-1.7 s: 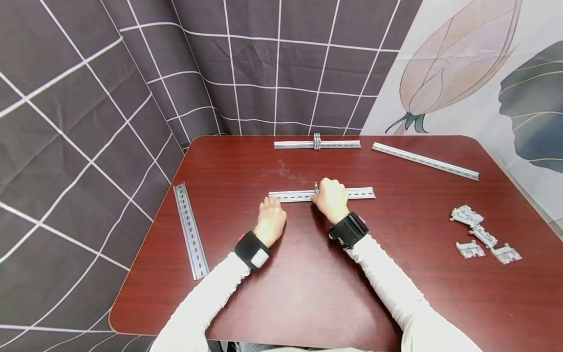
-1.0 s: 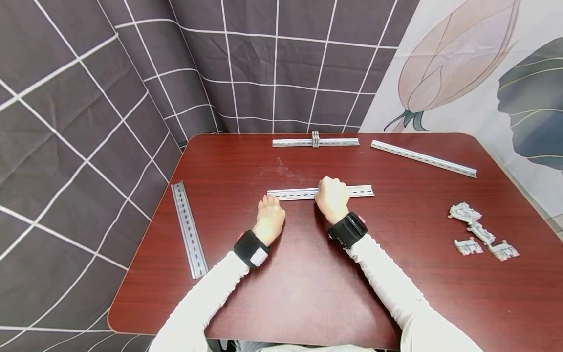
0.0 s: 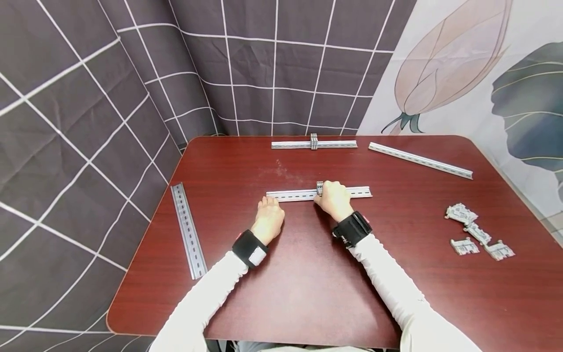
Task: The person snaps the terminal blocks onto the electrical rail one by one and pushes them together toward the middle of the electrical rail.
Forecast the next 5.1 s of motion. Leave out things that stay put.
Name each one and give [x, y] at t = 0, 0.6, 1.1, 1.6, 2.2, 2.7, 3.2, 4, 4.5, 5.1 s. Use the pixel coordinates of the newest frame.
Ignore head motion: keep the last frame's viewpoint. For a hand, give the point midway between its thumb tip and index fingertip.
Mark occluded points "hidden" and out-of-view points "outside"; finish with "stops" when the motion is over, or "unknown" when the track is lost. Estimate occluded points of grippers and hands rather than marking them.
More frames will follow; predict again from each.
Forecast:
slotted metal DIN rail: [318, 195] [319, 193] [318, 183] [317, 171] [316, 161] [316, 158] stops
gray terminal block: [318, 188] [319, 190] [318, 180] [317, 169] [316, 158] [316, 156] stops
left hand: [280, 214] [286, 206] [287, 193] [287, 179] [288, 167] [287, 164] [287, 163] [287, 162] [310, 163] [359, 172]
right hand: [325, 199] [349, 197] [348, 187] [347, 174] [345, 163] [344, 161] stops

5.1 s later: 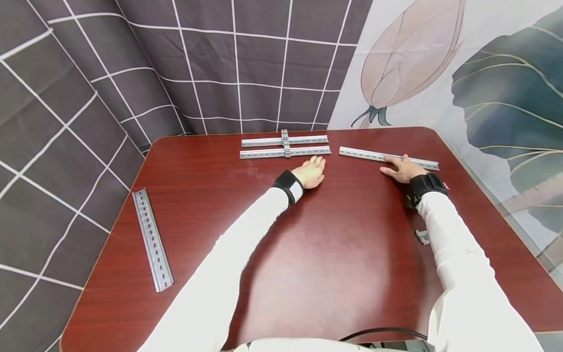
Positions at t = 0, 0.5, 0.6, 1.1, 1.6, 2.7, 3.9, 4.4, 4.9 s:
slotted metal DIN rail: [389, 158] [385, 170] [384, 170] [369, 175] [340, 179] [300, 188] [292, 201] stops
left hand: [329, 168] [352, 177] [352, 178] unknown
right hand: [389, 163] [385, 177] [383, 179] [367, 184] [339, 187] [309, 197] unknown

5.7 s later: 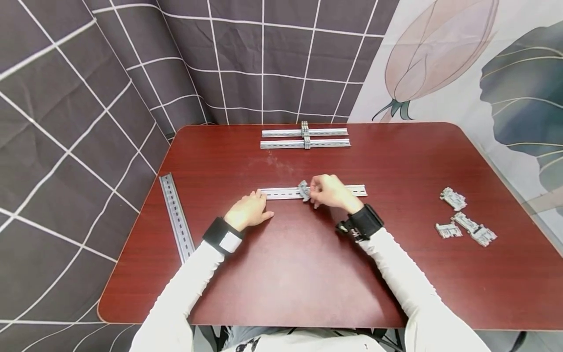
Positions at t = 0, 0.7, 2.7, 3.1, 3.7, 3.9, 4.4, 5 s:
gray terminal block: [304, 191] [273, 188] stops
gray terminal block: [454, 198] [454, 198] [454, 198] [409, 187] [351, 172] [329, 178] [291, 189] [282, 188]
right hand: [316, 195] [277, 196] [454, 199] unknown

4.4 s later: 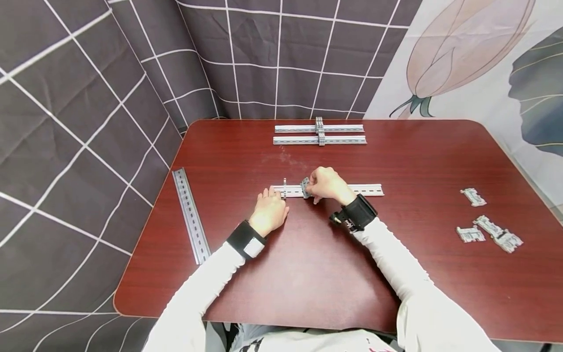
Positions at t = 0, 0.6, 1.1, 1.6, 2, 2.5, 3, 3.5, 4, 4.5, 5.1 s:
gray terminal block: [306, 188] [296, 186] stops
gray terminal block: [473, 197] [473, 197] [473, 197] [473, 197] [473, 197] [473, 197] [456, 193] [412, 175] [370, 187] [364, 188] [360, 187]
right hand: [314, 191] [301, 193] [299, 194] [327, 183] [446, 189] [479, 196] [462, 187] [418, 169] [375, 182] [371, 182] [369, 185]

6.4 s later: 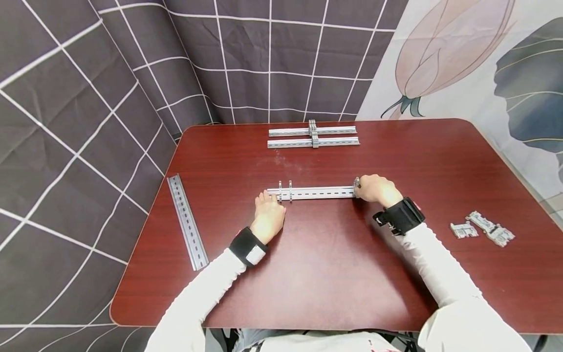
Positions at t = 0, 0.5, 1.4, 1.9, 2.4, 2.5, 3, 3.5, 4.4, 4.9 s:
gray terminal block: [356, 186] [356, 185] [356, 185] [356, 187] [357, 186] [357, 186] [356, 184] [357, 184] [336, 185] [331, 186]
right hand: [366, 193] [366, 192] [365, 189] [365, 196] [365, 189] [365, 188] [367, 193] [367, 186] [346, 189] [341, 190]

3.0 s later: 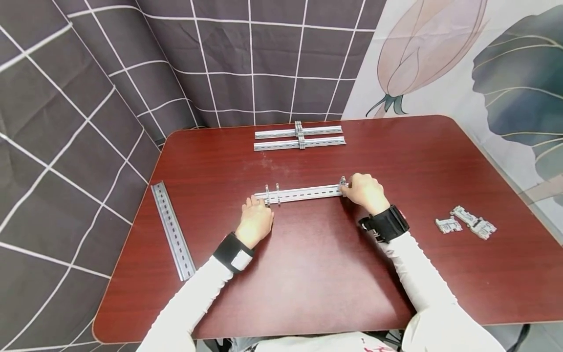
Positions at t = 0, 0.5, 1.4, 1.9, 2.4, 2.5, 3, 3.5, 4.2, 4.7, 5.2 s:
gray terminal block: [278, 194] [278, 194] [278, 194] [278, 194] [278, 194] [278, 194] [278, 194] [279, 190] [300, 187] [308, 187] [313, 186]
gray terminal block: [342, 184] [343, 184] [322, 186] [318, 187] stops
right hand: [352, 192] [353, 186] [332, 190] [328, 190] [324, 191] [321, 191] [286, 198] [286, 197] [307, 194] [317, 192] [322, 191]

